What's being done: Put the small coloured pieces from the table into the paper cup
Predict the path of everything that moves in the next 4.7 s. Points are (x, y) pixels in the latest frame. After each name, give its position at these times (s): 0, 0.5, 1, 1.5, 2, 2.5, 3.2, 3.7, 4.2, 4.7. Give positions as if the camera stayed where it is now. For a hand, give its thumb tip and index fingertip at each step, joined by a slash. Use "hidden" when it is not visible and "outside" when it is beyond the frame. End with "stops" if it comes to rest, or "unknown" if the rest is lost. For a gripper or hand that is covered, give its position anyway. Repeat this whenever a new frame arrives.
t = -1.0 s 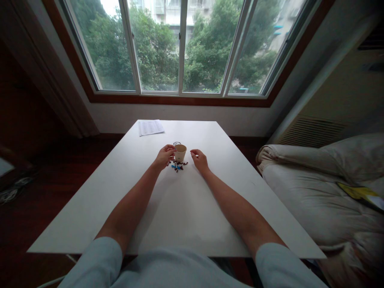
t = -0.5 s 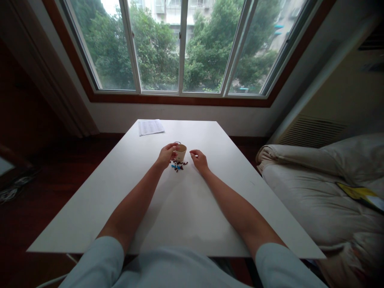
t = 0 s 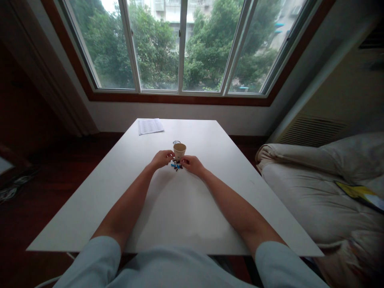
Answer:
small blue piece: hidden (172, 163) (171, 162) hidden hidden hidden (174, 149) hidden hidden hidden
small turquoise piece: (181, 166) (180, 167) (180, 167) (181, 164) (184, 154) (185, 148) hidden hidden hidden hidden
left hand: (173, 157)/(175, 157) (172, 164)/(173, 163) (171, 163)/(172, 163) (170, 160)/(171, 160) (170, 158)/(171, 158) (171, 158)/(173, 158) (173, 147)/(174, 146) (173, 149)/(176, 148) (172, 163)/(175, 163) (172, 166)/(175, 165)
right hand: (182, 163)/(182, 164) (181, 167)/(179, 166) (182, 167)/(178, 166) (181, 165)/(180, 165) (184, 156)/(184, 155) (188, 150)/(186, 145) (193, 151)/(191, 149) (187, 155)/(184, 154) (181, 166)/(176, 164) (180, 168)/(177, 167)

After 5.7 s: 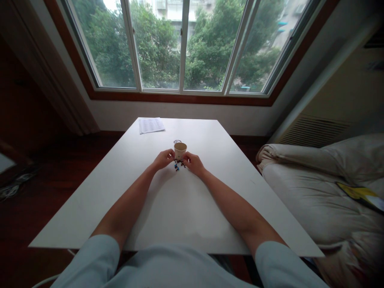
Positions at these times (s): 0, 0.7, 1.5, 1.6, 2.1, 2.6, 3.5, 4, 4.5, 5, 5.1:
small turquoise piece: (173, 155) (174, 145) hidden hidden hidden hidden hidden hidden hidden hidden hidden
small blue piece: (176, 167) (176, 167) (176, 167) (176, 167) (176, 167) (176, 167) (175, 164) (175, 159) (176, 153) (174, 150) (175, 149)
left hand: (173, 159)/(174, 158) (174, 147)/(175, 145) (173, 148)/(175, 147) (173, 149)/(175, 149) (176, 158)/(177, 159) (173, 164)/(175, 164) (173, 165)/(177, 165) (175, 160)/(176, 160) (176, 155)/(176, 154) (174, 152)/(175, 151) (174, 152)/(175, 150)
right hand: (185, 161)/(184, 160) (187, 158)/(186, 158) (187, 154)/(187, 152) (189, 151)/(188, 149) (188, 151)/(185, 148) (179, 167)/(181, 166) (184, 165)/(183, 164) (185, 159)/(184, 159) stops

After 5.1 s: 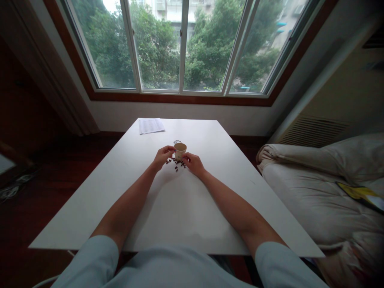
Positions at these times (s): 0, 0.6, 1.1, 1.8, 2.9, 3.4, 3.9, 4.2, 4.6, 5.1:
small blue piece: hidden hidden (184, 149) (187, 162) (187, 161) (187, 159) (189, 153) (190, 148) hidden hidden
left hand: (174, 152)/(175, 150) (174, 151)/(176, 145) (166, 154)/(169, 152) (173, 162)/(175, 157) (174, 165)/(178, 164) (181, 168)/(183, 168) (182, 181)/(186, 172) (181, 175)/(184, 171) (176, 174)/(180, 168) (174, 176)/(180, 168)
right hand: (184, 160)/(182, 159) (186, 157)/(184, 157) (187, 151)/(184, 147) (190, 157)/(187, 156) (188, 160)/(187, 160) (188, 160)/(187, 160) (191, 155)/(191, 154) (192, 147)/(191, 145) (191, 146)/(189, 144) (191, 158)/(188, 158)

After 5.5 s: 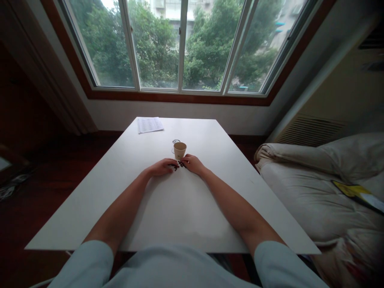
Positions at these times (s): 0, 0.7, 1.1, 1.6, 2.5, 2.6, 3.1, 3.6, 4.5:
left hand: (172, 171)/(178, 166) (179, 170)/(182, 161) (186, 175)/(190, 167) (189, 171)/(192, 167) (186, 165)/(187, 167) (184, 165)/(186, 167) (171, 158)/(172, 160) (174, 168)/(176, 163) (172, 164)/(175, 162)
right hand: (184, 162)/(180, 162) (190, 161)/(188, 160) (193, 158)/(190, 158) (193, 158)/(191, 158) (190, 158)/(188, 157) (190, 158)/(186, 156) (187, 160)/(182, 158) (188, 162)/(186, 162) (185, 164)/(183, 164)

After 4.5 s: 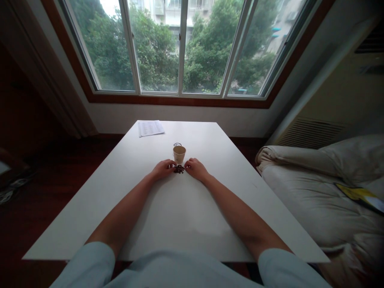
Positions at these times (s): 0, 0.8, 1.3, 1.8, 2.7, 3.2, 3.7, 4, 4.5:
right hand: (187, 169)/(185, 168) (187, 168)/(183, 167) (186, 167)/(184, 167) (186, 166)/(185, 167) (189, 161)/(186, 160) (185, 153)/(182, 149) (193, 157)/(190, 156) (185, 164)/(182, 164) (185, 166)/(182, 164)

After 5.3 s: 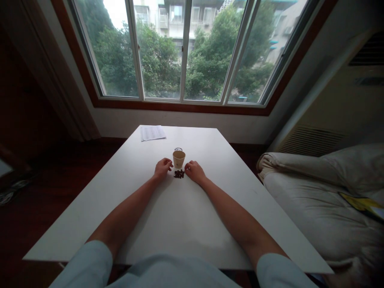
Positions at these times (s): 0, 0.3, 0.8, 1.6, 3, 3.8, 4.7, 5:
left hand: (172, 162)/(172, 163) (168, 157)/(168, 158) (171, 157)/(173, 156) (177, 156)/(179, 152) (173, 174)/(178, 172) (173, 172)/(176, 172) (173, 170)/(174, 169) (172, 169)/(174, 168)

